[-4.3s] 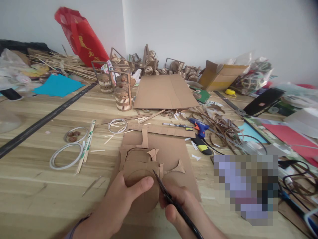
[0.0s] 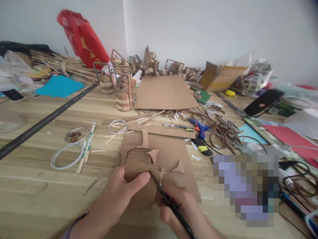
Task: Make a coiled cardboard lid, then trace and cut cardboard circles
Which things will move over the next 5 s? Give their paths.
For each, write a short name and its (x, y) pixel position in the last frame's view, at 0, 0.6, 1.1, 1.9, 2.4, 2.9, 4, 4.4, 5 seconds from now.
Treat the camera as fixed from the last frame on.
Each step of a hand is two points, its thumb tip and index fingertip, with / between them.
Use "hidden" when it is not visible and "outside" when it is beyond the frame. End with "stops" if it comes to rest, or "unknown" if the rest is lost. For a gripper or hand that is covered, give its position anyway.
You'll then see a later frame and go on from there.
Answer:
round cardboard piece: (142, 187) (143, 188) (143, 190) (143, 189) (144, 190) (143, 190) (143, 192) stops
left hand: (149, 171)/(147, 172) (151, 176)/(149, 174) (151, 176)/(148, 175) (149, 175)/(146, 173) (151, 177)/(148, 176) (151, 177)/(148, 176) (153, 181)/(158, 176) (153, 183)/(155, 180) (152, 182)/(155, 185)

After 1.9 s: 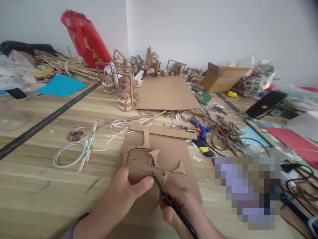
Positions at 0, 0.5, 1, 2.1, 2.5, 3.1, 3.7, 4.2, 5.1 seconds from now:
round cardboard piece: (145, 189) (145, 190) (145, 190) (145, 192) (144, 193) (144, 194) (144, 195) (146, 183) (144, 188)
left hand: (151, 175)/(147, 173) (152, 177)/(149, 176) (153, 177)/(149, 176) (154, 181)/(160, 177) (155, 183)/(156, 181) (154, 182)/(157, 185) (154, 185)/(155, 183) (157, 175)/(154, 170) (154, 175)/(150, 173)

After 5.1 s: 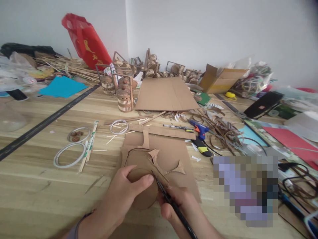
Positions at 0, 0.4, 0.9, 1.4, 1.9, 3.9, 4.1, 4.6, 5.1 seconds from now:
black scissors: (170, 201) (170, 201) (169, 201) (170, 199) (169, 200) (169, 198) (175, 195) (185, 196) (186, 187)
round cardboard piece: (144, 187) (143, 187) (142, 187) (144, 188) (143, 189) (138, 174) (131, 166) (148, 188) (140, 176)
left hand: (154, 174)/(149, 173) (153, 175)/(147, 173) (153, 175)/(148, 173) (154, 178)/(151, 175) (153, 178)/(149, 173) (147, 162)/(145, 158) (140, 153)/(137, 151) (159, 176)/(156, 173) (150, 164)/(151, 165)
right hand: (162, 213)/(165, 212) (162, 214)/(168, 212) (161, 214)/(164, 209) (161, 209)/(153, 183) (162, 213)/(150, 185) (170, 219)/(152, 183) (174, 211)/(159, 192) (170, 190)/(166, 189) (173, 191)/(172, 192)

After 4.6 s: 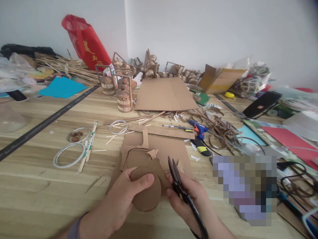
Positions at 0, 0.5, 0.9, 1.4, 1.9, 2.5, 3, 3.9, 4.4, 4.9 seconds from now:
black scissors: (184, 195) (185, 186) (178, 196) (173, 196) (172, 197) stops
round cardboard piece: (147, 187) (139, 175) (139, 176) (147, 190) (148, 192) stops
left hand: (157, 175)/(155, 172) (149, 164)/(150, 164) (150, 166)/(149, 166) (158, 178)/(153, 175) (157, 180)/(154, 176) (158, 179)/(153, 175) (157, 181)/(152, 177) stops
right hand: (169, 189)/(165, 188) (172, 189)/(170, 191) (170, 211)/(170, 203) (178, 212)/(171, 203) (175, 209)/(168, 207) (175, 210)/(170, 208) (176, 214)/(164, 209) (169, 204)/(167, 208) (171, 203)/(169, 208) (171, 206)/(162, 210)

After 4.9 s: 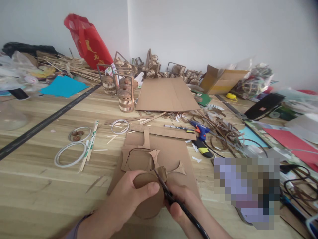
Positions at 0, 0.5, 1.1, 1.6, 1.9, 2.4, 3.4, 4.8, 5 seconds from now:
round cardboard piece: (148, 195) (148, 194) (148, 182) (147, 187) (147, 187) (147, 189) (145, 188) (146, 193) (145, 194)
left hand: (159, 183)/(154, 177) (160, 184)/(161, 182) (159, 176)/(157, 170) (158, 177)/(151, 174) (158, 179)/(152, 176) (158, 178)/(152, 175) (156, 175)/(151, 174) (159, 184)/(157, 188) (159, 185)/(156, 186)
right hand: (175, 209)/(163, 211) (172, 208)/(168, 211) (167, 202)/(165, 202) (171, 211)/(168, 208) (169, 214)/(170, 208) (169, 207)/(168, 208) (168, 209)/(166, 213) (173, 214)/(163, 215) (172, 216)/(165, 218)

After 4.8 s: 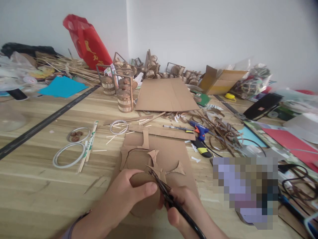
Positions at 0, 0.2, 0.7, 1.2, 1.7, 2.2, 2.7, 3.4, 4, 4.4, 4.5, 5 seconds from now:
round cardboard piece: (145, 194) (144, 194) (144, 192) (145, 193) (145, 194) (144, 195) (143, 195) (142, 197) (142, 197) (143, 187) (143, 188) (145, 190)
left hand: (158, 184)/(156, 189) (157, 185)/(155, 186) (156, 182)/(154, 185) (157, 183)/(154, 187) (158, 185)/(155, 189) (156, 186)/(153, 184) (157, 188)/(156, 188) (157, 191)/(154, 189) (158, 190)/(152, 186) (157, 178)/(153, 177) (157, 179)/(153, 178) (158, 180)/(154, 182)
right hand: (171, 214)/(161, 216) (170, 216)/(163, 219) (178, 219)/(161, 216) (174, 212)/(162, 217) (174, 208)/(164, 219) (173, 209)/(168, 222) (171, 214)/(167, 223) (169, 216)/(167, 221) (168, 217)/(169, 219) (171, 212)/(163, 206) (171, 215)/(160, 207) (168, 210)/(159, 209)

